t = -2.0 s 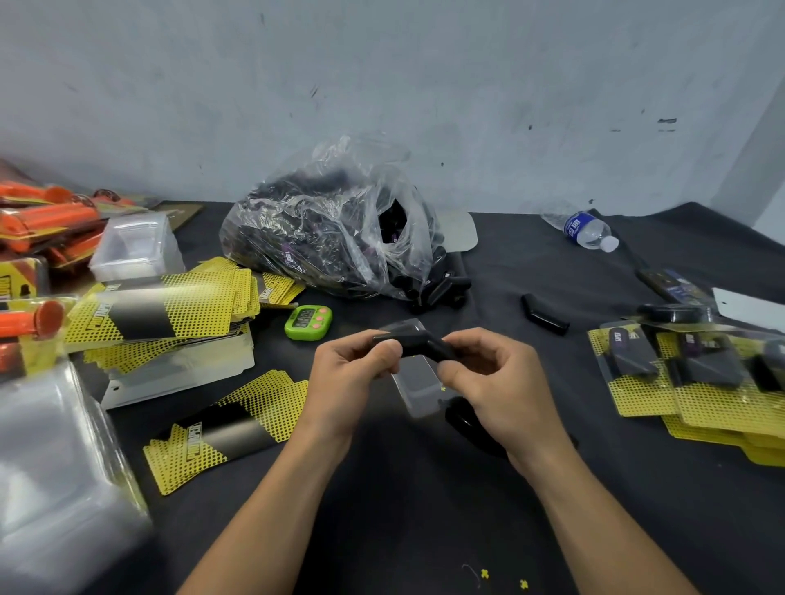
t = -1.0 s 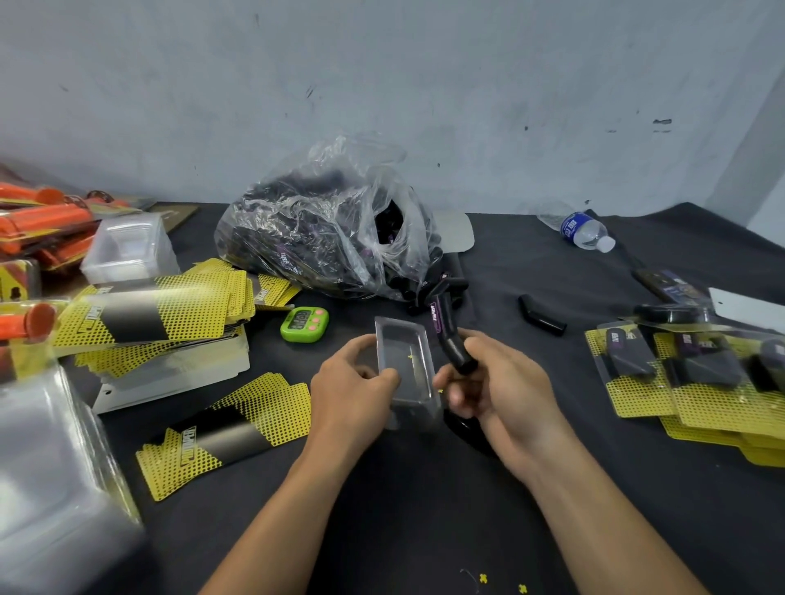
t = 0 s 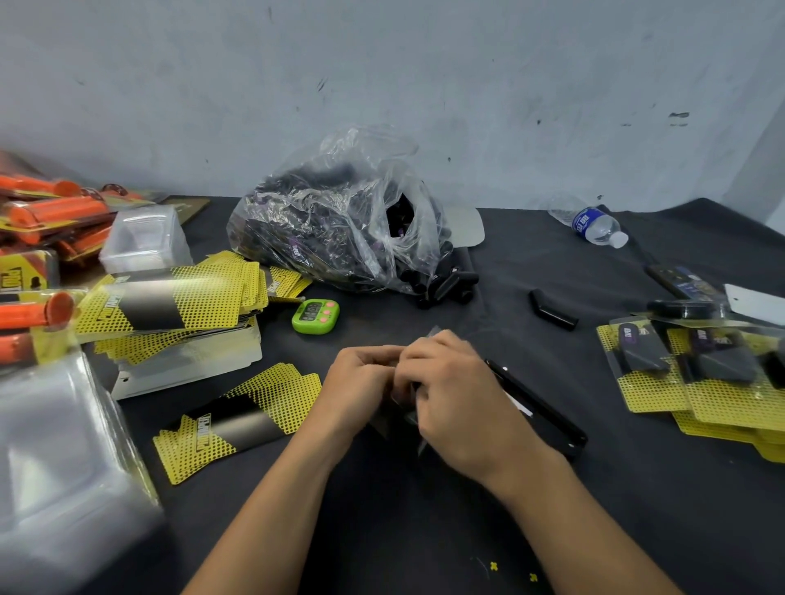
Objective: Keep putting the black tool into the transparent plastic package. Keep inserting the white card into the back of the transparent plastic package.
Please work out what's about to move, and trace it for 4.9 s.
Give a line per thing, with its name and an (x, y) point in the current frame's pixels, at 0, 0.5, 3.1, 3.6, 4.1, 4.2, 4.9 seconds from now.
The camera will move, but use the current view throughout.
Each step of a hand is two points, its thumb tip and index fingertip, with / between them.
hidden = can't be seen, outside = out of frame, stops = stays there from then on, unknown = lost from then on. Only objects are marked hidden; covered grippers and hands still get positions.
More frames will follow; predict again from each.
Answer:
black angled tool: (433, 369) (427, 379) hidden hidden (392, 327) (390, 319) (406, 323)
clear plastic blister shell: (411, 411) (417, 385) (438, 407) (389, 352) (396, 340) (395, 333) (406, 329)
yellow card with white back: (243, 421) (243, 421) (438, 321) (414, 419) (418, 414) (422, 409) (432, 423)
left hand: (403, 387)/(431, 357) (398, 371)/(409, 339) (413, 366)/(404, 347) (379, 370)/(381, 340) (361, 349)/(369, 344) (363, 347)/(370, 338) (385, 355)/(376, 316)
right hand: (424, 389)/(405, 405) (427, 389)/(403, 379) (474, 337)/(449, 303) (436, 395)/(447, 390) (437, 399)/(421, 400) (443, 395)/(430, 398) (443, 384)/(436, 399)

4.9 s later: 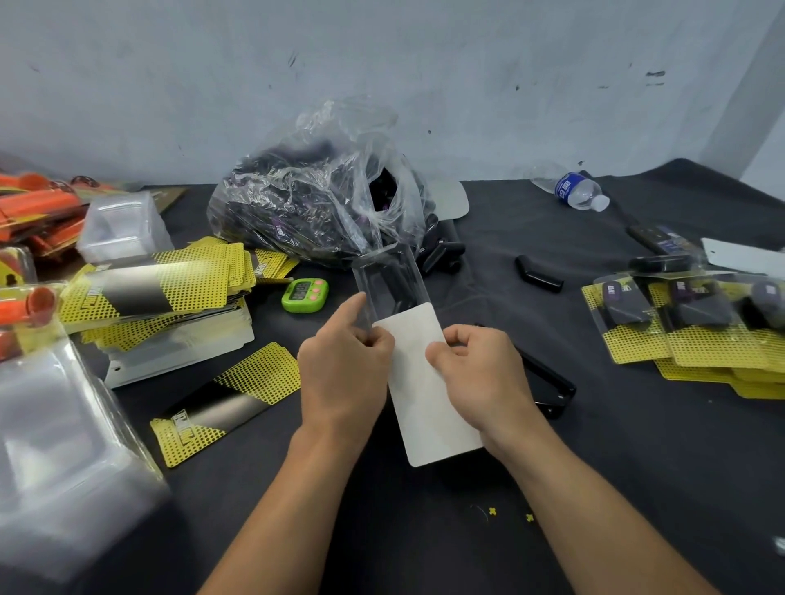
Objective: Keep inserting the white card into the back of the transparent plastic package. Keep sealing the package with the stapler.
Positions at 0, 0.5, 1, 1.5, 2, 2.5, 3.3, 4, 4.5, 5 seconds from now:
black angled tool: (396, 292) hidden hidden hidden hidden (383, 337) (372, 326) (382, 306) (345, 303) (335, 287)
clear plastic blister shell: (396, 298) (422, 302) (391, 295) (387, 327) (395, 333) (387, 331) (379, 324) (390, 315) (356, 315) (352, 293)
yellow card with white back: (427, 385) (437, 357) (408, 341) (401, 347) (397, 335) (383, 333) (380, 326) (390, 317) (356, 316) (352, 294)
black stapler: (546, 382) (546, 382) (546, 382) (546, 382) (546, 382) (546, 382) (546, 382) (546, 382) (452, 387) (428, 367)
left hand: (377, 325)/(366, 287) (406, 329)/(391, 293) (379, 317)/(379, 326) (350, 303)/(347, 292) (338, 294)/(346, 299) (373, 288)/(380, 296) (352, 343)/(375, 267) (384, 318)/(394, 301) (349, 313)/(352, 299) (340, 297)/(347, 284)
right hand: (435, 349)/(429, 363) (449, 314)/(468, 361) (436, 353)/(424, 347) (425, 343)/(431, 363) (435, 351)/(432, 335) (401, 372)/(397, 374) (422, 360)/(400, 349) (442, 323)/(459, 318) (482, 357)/(475, 360) (430, 416)/(433, 360)

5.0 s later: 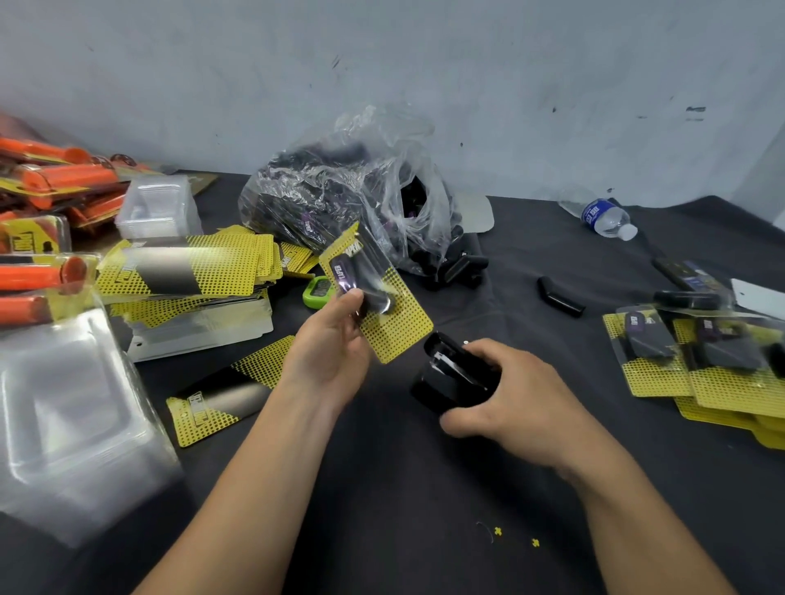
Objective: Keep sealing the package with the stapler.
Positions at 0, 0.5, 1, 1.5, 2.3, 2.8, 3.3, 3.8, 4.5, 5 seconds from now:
black angled tool: (358, 287) (369, 280) (380, 282) (383, 284) (388, 286) (386, 284) (388, 286) (357, 288) (411, 307) (413, 321)
clear plastic blister shell: (374, 294) (383, 281) (392, 281) (393, 284) (398, 285) (395, 284) (398, 286) (370, 298) (418, 325) (418, 333)
yellow card with white back: (374, 296) (383, 282) (392, 283) (393, 285) (398, 287) (395, 285) (398, 287) (370, 299) (416, 326) (417, 335)
black stapler: (457, 377) (431, 377) (435, 388) (435, 387) (436, 385) (435, 385) (436, 388) (470, 386) (506, 365) (506, 365)
left hand: (362, 297)/(369, 286) (372, 293)/(378, 268) (391, 295)/(401, 265) (394, 296)/(404, 270) (395, 299)/(409, 272) (393, 297)/(406, 273) (396, 298)/(408, 273) (367, 294)/(372, 281) (416, 316)/(430, 311) (418, 335)/(433, 319)
right hand: (443, 427)/(450, 370) (414, 423)/(418, 358) (414, 408)/(416, 357) (412, 400)/(415, 354) (412, 397)/(417, 354) (411, 398)/(414, 353) (413, 391)/(418, 359) (440, 373)/(439, 368) (415, 369)/(403, 366) (439, 356)/(425, 340)

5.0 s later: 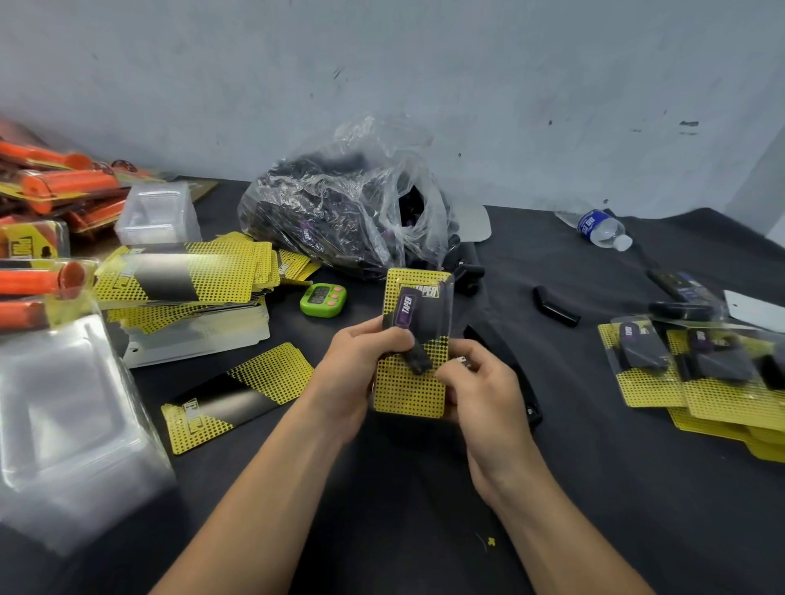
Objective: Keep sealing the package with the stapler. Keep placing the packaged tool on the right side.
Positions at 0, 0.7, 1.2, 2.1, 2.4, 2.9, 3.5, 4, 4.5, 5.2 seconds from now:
black angled tool: (408, 330) (425, 336) (692, 372) outside hidden hidden hidden hidden hidden hidden
clear plastic blister shell: (413, 342) (427, 347) (706, 398) outside hidden hidden hidden hidden hidden hidden
yellow card with white back: (412, 343) (426, 348) (705, 401) outside hidden hidden hidden hidden hidden hidden
clear plastic blister shell: hidden hidden hidden hidden hidden hidden (268, 346) (386, 423) (392, 430) (401, 441)
stack of clear blister shells: (75, 429) (75, 429) (75, 429) (75, 429) (75, 429) (75, 424) (72, 403) stops
left hand: (414, 343)/(429, 328) (412, 317)/(421, 311) (659, 349)/(610, 280) (552, 383)/(602, 369) (333, 311)/(337, 301) (6, 355)/outside (194, 309)/(197, 274) (333, 415)/(323, 378) (376, 436)/(365, 390) (356, 417)/(329, 381)
right hand: (434, 365)/(421, 349) (417, 363)/(418, 342) (673, 402)/(709, 362) (578, 406)/(555, 379) (320, 354)/(283, 330) (61, 358)/(66, 318) (304, 341)/(287, 329) (423, 434)/(436, 375) (398, 387)/(368, 361) (331, 305)/(323, 302)

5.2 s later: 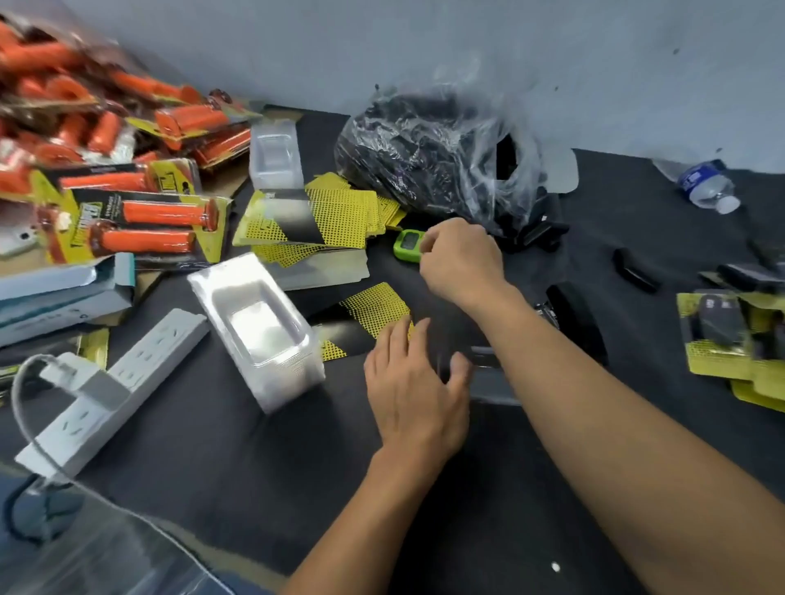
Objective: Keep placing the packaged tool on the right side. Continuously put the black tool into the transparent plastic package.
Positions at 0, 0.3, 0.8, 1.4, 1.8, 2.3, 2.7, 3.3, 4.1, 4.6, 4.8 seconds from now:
clear plastic blister shell: (491, 377) (491, 377) (491, 377) (491, 377) (491, 377) (491, 377) (491, 377) (491, 377) (491, 377) (457, 377) (457, 376)
black angled tool: (633, 272) (633, 272) hidden hidden hidden hidden hidden (569, 244) (544, 313) (483, 367) (481, 374)
handful of black angled tools: hidden hidden hidden hidden hidden (520, 213) (511, 278) stops
left hand: (454, 354)/(428, 322) (447, 272)/(420, 253) (481, 204)/(482, 173) (469, 209)/(440, 201) (480, 223)/(462, 199) (478, 238)/(463, 209) (492, 246)/(499, 235) (491, 259)/(508, 238) (485, 321)/(488, 307) (436, 368)/(430, 322) (431, 369)/(427, 325)
right hand: (430, 257)/(422, 253) (518, 188)/(507, 174) (483, 186)/(480, 192) (464, 213)/(469, 183) (494, 216)/(487, 193) (511, 219)/(513, 201) (599, 235)/(606, 221) (581, 252)/(563, 219) (543, 319)/(537, 303) (493, 369)/(487, 355) (491, 370)/(489, 350)

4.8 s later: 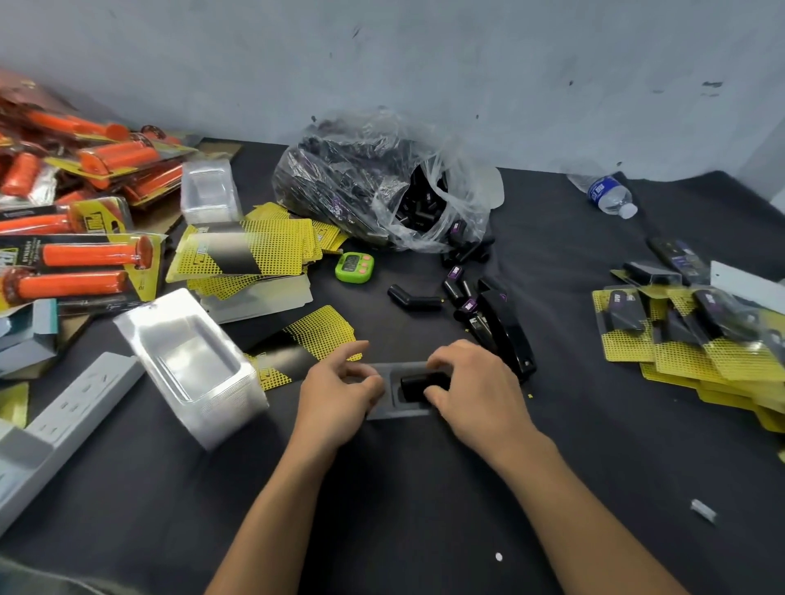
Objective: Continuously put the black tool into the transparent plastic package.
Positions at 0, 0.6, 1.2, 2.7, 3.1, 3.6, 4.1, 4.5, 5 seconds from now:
clear plastic blister shell: (402, 390) (445, 318) (438, 311) (419, 366) (416, 368) (414, 366) (439, 367) stops
black angled tool: (423, 385) (440, 345) (446, 337) (450, 376) (432, 367) (426, 372) (441, 373) stops
stack of clear blister shells: (193, 366) (193, 366) (193, 366) (193, 366) (193, 366) (193, 366) (155, 343) (176, 357) (156, 369)
yellow card with white back: (294, 350) (294, 350) (294, 350) (294, 350) (294, 350) (294, 350) (293, 353) (292, 356) (321, 306)
left hand: (375, 386)/(369, 344) (374, 329)/(395, 320) (391, 357)/(397, 330) (381, 374)/(376, 334) (381, 378)/(377, 337) (390, 370)/(381, 334) (243, 317)/(254, 298) (218, 311)/(222, 294) (259, 308)/(276, 289)
right hand: (430, 381)/(427, 362) (446, 350)/(444, 333) (452, 352)/(450, 337) (482, 398)/(457, 373) (451, 383)/(428, 360) (444, 362)/(428, 360) (290, 338)/(274, 324) (305, 365)/(284, 361) (344, 313)/(332, 329)

